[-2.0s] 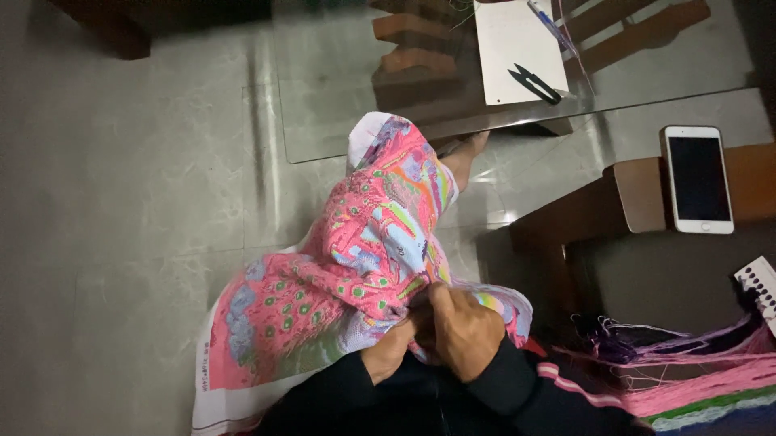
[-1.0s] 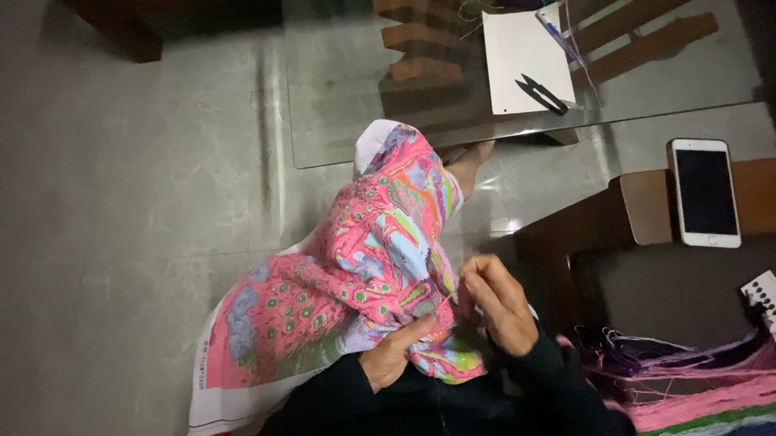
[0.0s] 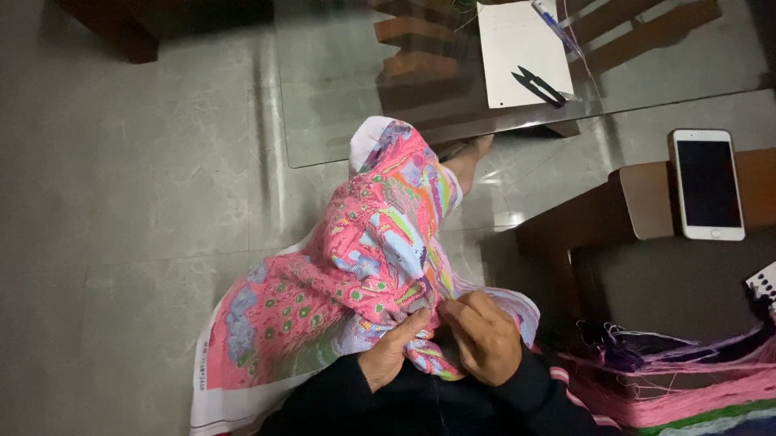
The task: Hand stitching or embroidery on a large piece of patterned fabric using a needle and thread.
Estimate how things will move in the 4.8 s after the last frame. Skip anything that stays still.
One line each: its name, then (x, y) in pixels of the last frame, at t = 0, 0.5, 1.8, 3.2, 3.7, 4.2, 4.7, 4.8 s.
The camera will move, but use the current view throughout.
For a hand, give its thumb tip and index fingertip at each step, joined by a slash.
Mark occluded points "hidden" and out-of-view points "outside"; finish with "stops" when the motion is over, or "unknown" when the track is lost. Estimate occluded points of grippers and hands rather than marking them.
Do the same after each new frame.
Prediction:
sewing needle with pink thread: (439, 306) (435, 312) (435, 329) (473, 302) (485, 291) (466, 297) stops
left hand: (427, 307)/(437, 284) (428, 311)/(449, 302) (434, 322)/(447, 326) (432, 313)/(443, 301) (434, 335)/(432, 303) (442, 305)/(447, 301) (458, 296)/(456, 300) (457, 296)/(455, 300)
right hand: (453, 317)/(441, 306) (445, 315)/(440, 312) (429, 351)/(426, 355) (484, 309)/(479, 302) (494, 296)/(496, 296) (483, 288)/(480, 291) (475, 290)/(469, 292) (476, 289)/(470, 291)

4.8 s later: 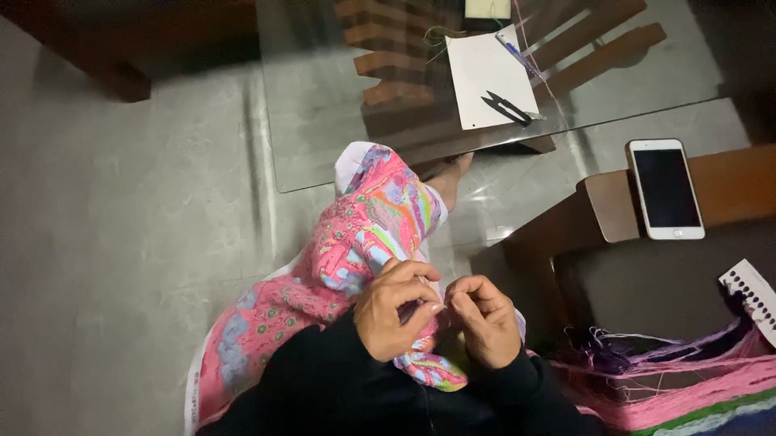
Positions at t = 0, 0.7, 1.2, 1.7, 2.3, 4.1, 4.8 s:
sewing needle with pink thread: (445, 302) (441, 303) (444, 302) (445, 302) (445, 294) (436, 300) (430, 320)
left hand: (438, 303)/(437, 307) (425, 302)/(426, 303) (439, 319)/(437, 298) (438, 307)/(439, 304) (423, 305)/(419, 316) (418, 320)/(428, 310) (428, 328)/(434, 321)
right hand: (457, 296)/(453, 299) (456, 300)/(451, 310) (457, 299)/(453, 307) (456, 297)/(452, 303) (455, 299)/(452, 307) (444, 305)/(440, 308) (447, 333)/(435, 318)

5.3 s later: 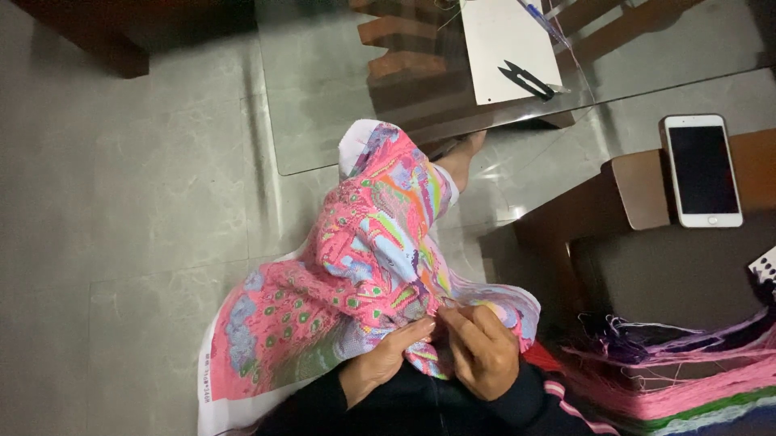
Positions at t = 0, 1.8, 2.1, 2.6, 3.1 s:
pink patterned embroidery fabric: (358, 270) (359, 272) (362, 273) (370, 253) (365, 248)
left hand: (436, 326)/(453, 323) (434, 322)/(452, 312) (436, 318)/(450, 312) (435, 271)/(434, 252) (423, 254)/(420, 228)
right hand: (453, 328)/(442, 309) (442, 329)/(438, 310) (435, 316)/(437, 304) unknown

